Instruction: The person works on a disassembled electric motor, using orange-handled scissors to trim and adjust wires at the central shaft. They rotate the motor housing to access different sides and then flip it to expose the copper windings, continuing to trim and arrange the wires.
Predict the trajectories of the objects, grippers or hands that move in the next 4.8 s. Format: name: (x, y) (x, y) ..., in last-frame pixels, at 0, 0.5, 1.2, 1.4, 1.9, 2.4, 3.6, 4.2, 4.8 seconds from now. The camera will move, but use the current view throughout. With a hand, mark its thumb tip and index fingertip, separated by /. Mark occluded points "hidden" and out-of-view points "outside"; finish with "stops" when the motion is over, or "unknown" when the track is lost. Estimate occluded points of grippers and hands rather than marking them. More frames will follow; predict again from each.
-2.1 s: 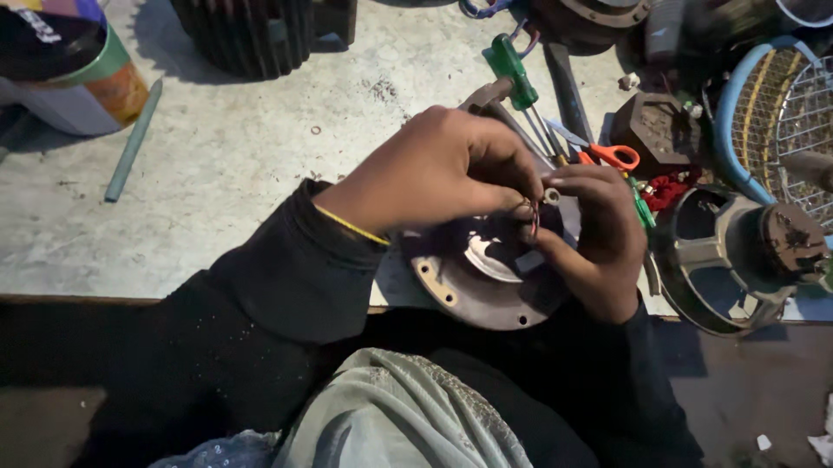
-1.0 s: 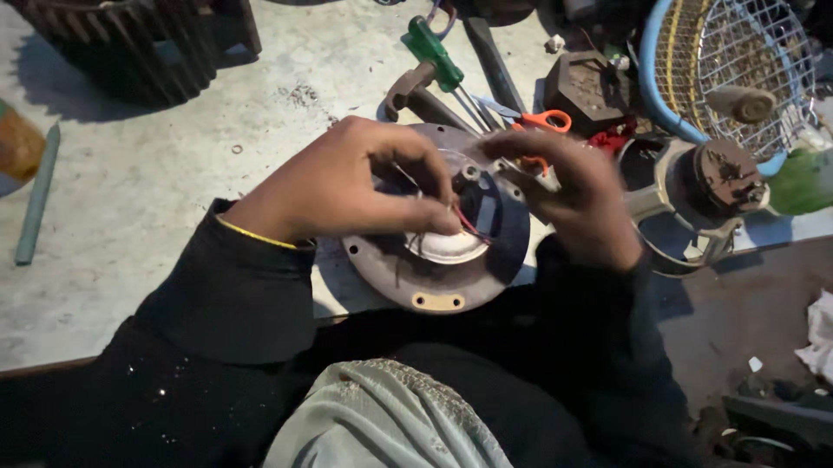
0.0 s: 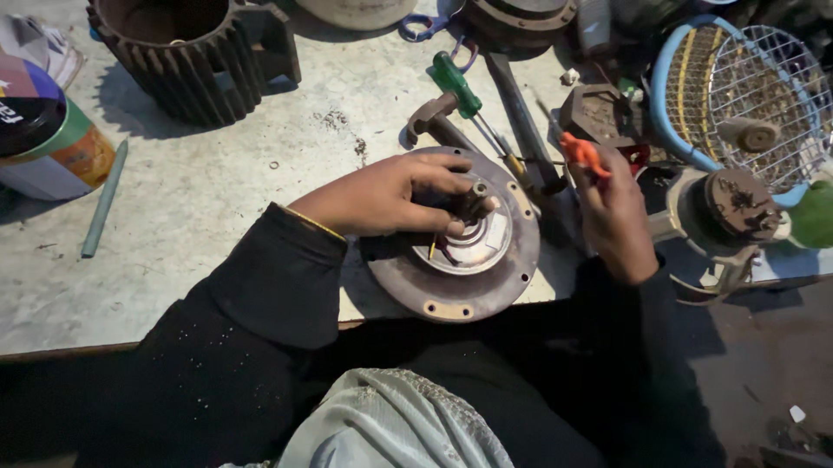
orange-handled scissors: (575, 149) (547, 274) (485, 279) (493, 278) (521, 291) (522, 287) (513, 285) (539, 314) (523, 303)
left hand: (455, 235)/(473, 194) (456, 226)/(471, 191) (466, 234)/(476, 198) (470, 238)/(471, 191) (464, 224)/(476, 185) (477, 227)/(476, 193) (476, 205)/(482, 173) (483, 217)/(481, 171) (472, 219)/(478, 181)
right hand: (574, 161)/(582, 138) (569, 288)/(559, 250) (499, 275)/(496, 242) (475, 304)/(493, 235) (516, 320)/(514, 244) (512, 307)/(507, 234) (498, 277)/(514, 229) (511, 263)/(491, 259) (491, 255)/(479, 269)

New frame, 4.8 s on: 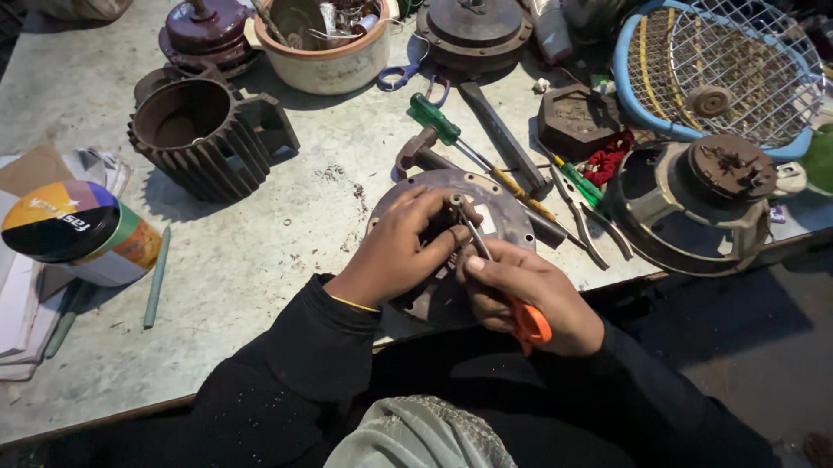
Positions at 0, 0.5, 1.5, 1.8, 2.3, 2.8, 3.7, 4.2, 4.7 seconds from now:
orange-handled scissors: (515, 302) (511, 303) (495, 287) (476, 234) (489, 214) (495, 235) (583, 272) (550, 262) (554, 255)
right hand: (477, 263)/(471, 277) (473, 262)/(466, 276) (462, 261)/(454, 247) (470, 256)/(481, 236) (502, 216)/(504, 199) (490, 253)/(485, 252) (526, 249)/(516, 264) (507, 244)/(500, 255) (505, 243)/(505, 261)

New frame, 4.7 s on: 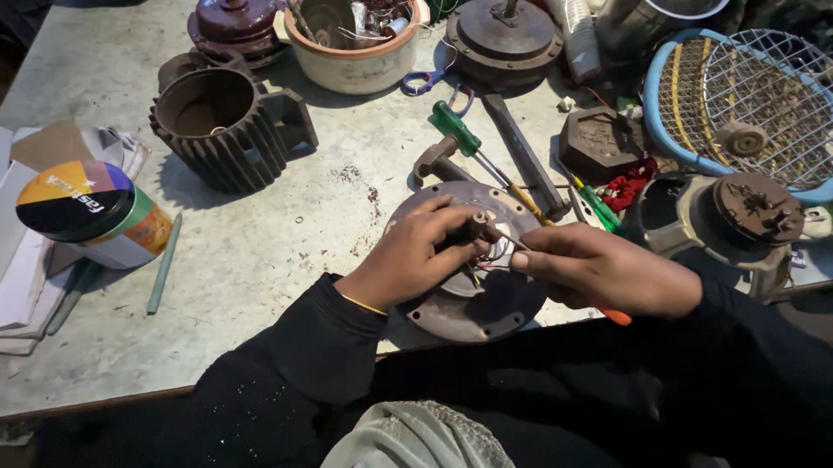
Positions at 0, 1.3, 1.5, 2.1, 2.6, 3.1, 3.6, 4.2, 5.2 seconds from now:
round metal motor housing with shaft and wires: (469, 263) (462, 265) (459, 263) (456, 265) (462, 268) (465, 272) (464, 269) (455, 262) (451, 258)
orange-handled scissors: (568, 278) (558, 299) (564, 297) (536, 301) (528, 308) (527, 304) (526, 299) (565, 250) (552, 292)
left hand: (475, 253)/(473, 214) (475, 251)/(477, 218) (472, 249)/(475, 213) (482, 263)/(483, 215) (490, 261)/(499, 232) (486, 256)/(494, 238) (489, 256)/(494, 237) (481, 247)/(488, 218) (480, 242)/(491, 208)
right hand: (518, 261)/(517, 279) (517, 246)/(508, 278) (515, 247)/(500, 269) (539, 287)/(524, 242) (527, 280)/(510, 262) (543, 314)/(530, 281) (544, 329)/(514, 279) (568, 229)/(569, 279) (557, 330)/(545, 298)

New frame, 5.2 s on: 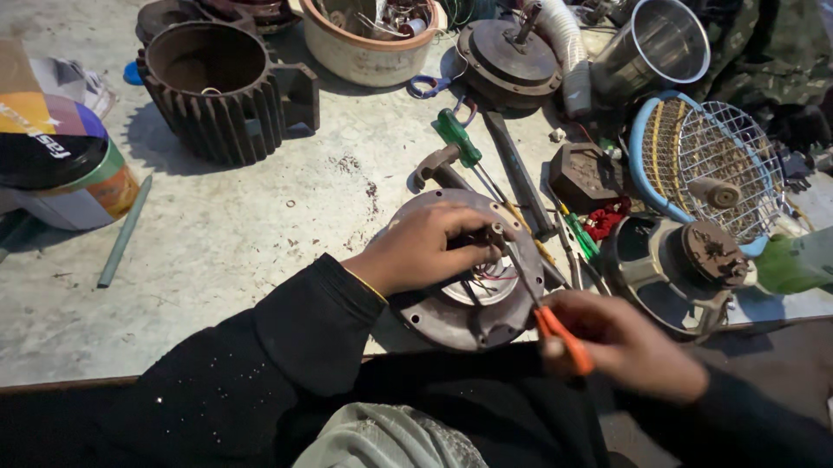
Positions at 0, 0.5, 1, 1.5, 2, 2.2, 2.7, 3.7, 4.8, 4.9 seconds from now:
round metal motor housing with shaft and wires: (459, 272) (464, 276) (470, 279) (478, 270) (472, 275) (471, 276) (474, 276) (478, 276) (500, 271) (495, 268)
orange-handled scissors: (544, 316) (535, 294) (569, 302) (539, 331) (536, 333) (528, 329) (528, 330) (541, 320) (541, 306) (540, 304)
left hand: (493, 260)/(504, 228) (485, 260)/(500, 236) (482, 269)/(495, 238) (485, 253)/(488, 228) (474, 254)/(492, 231) (477, 257)/(495, 233) (481, 258)/(498, 234) (481, 258)/(499, 235) (493, 236)/(497, 211) (496, 245)/(491, 211)
right hand: (549, 353)/(535, 321) (543, 321)/(549, 280) (607, 290)/(552, 304) (537, 370)/(520, 323) (550, 366)/(512, 337) (545, 357)/(506, 337) (536, 353)/(508, 339) (560, 332)/(520, 332) (544, 333)/(556, 294) (544, 330)/(552, 295)

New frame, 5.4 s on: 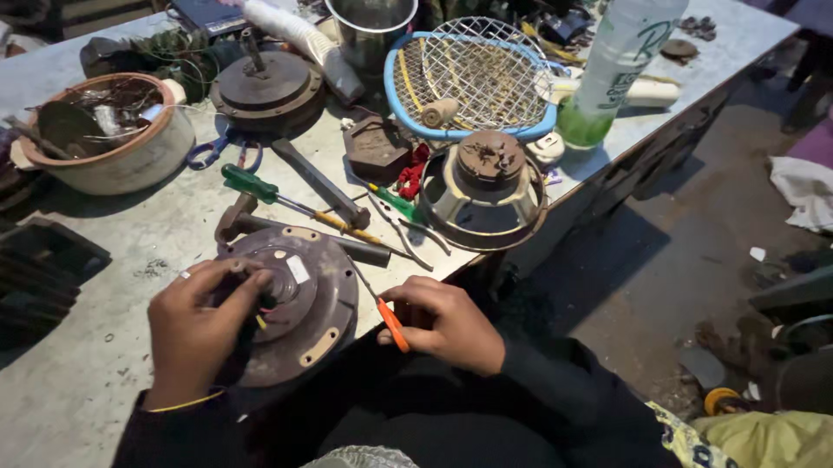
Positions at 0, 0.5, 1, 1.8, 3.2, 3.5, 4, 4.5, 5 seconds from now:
round metal motor housing with shaft and wires: (276, 306) (262, 312) (254, 320) (254, 311) (244, 312) (242, 312) (251, 311) (244, 315) (235, 317)
orange-handled scissors: (385, 312) (416, 304) (358, 285) (350, 263) (342, 168) (333, 165) (307, 140) (340, 217) hidden
left hand: (262, 277)/(253, 266) (249, 287)/(245, 256) (247, 287)/(253, 268) (264, 291)/(253, 261) (253, 286)/(257, 256) (252, 285)/(253, 253) (254, 285)/(255, 254) (254, 292)/(255, 262) (205, 259)/(205, 241)
right hand: (384, 345)/(383, 302) (409, 332)/(404, 289) (352, 312)/(341, 291) (320, 306)/(299, 252) (291, 209)/(259, 209) (281, 209)/(254, 213) (262, 210)/(247, 218) (297, 224)/(284, 213) (257, 237)/(240, 226)

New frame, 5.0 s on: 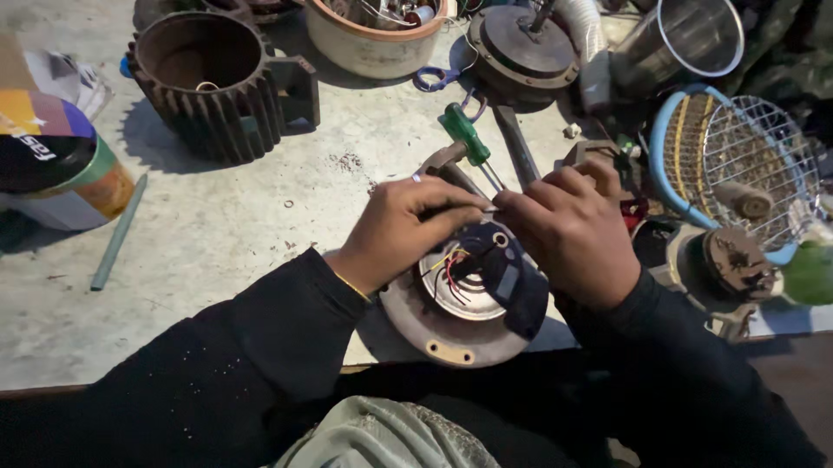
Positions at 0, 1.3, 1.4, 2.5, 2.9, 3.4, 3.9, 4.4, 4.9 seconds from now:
round metal motor housing with shaft and wires: (463, 283) (472, 295) (467, 294) (456, 289) (463, 292) (484, 291) (494, 296) (505, 295) (481, 294)
left hand: (477, 217)/(483, 200) (471, 232)/(470, 253) (471, 234)/(471, 234) (457, 259)/(482, 252) (452, 255)/(478, 245) (457, 274)/(482, 262) (460, 267)/(491, 266) (493, 266)/(501, 251) (481, 270)/(498, 236)
right hand: (509, 220)/(504, 202) (490, 304)/(465, 275) (491, 292)/(469, 257) (521, 270)/(532, 250) (506, 275)/(512, 247) (507, 276)/(512, 246) (508, 274)/(517, 247) (516, 281)/(523, 251) (516, 267)/(522, 263)

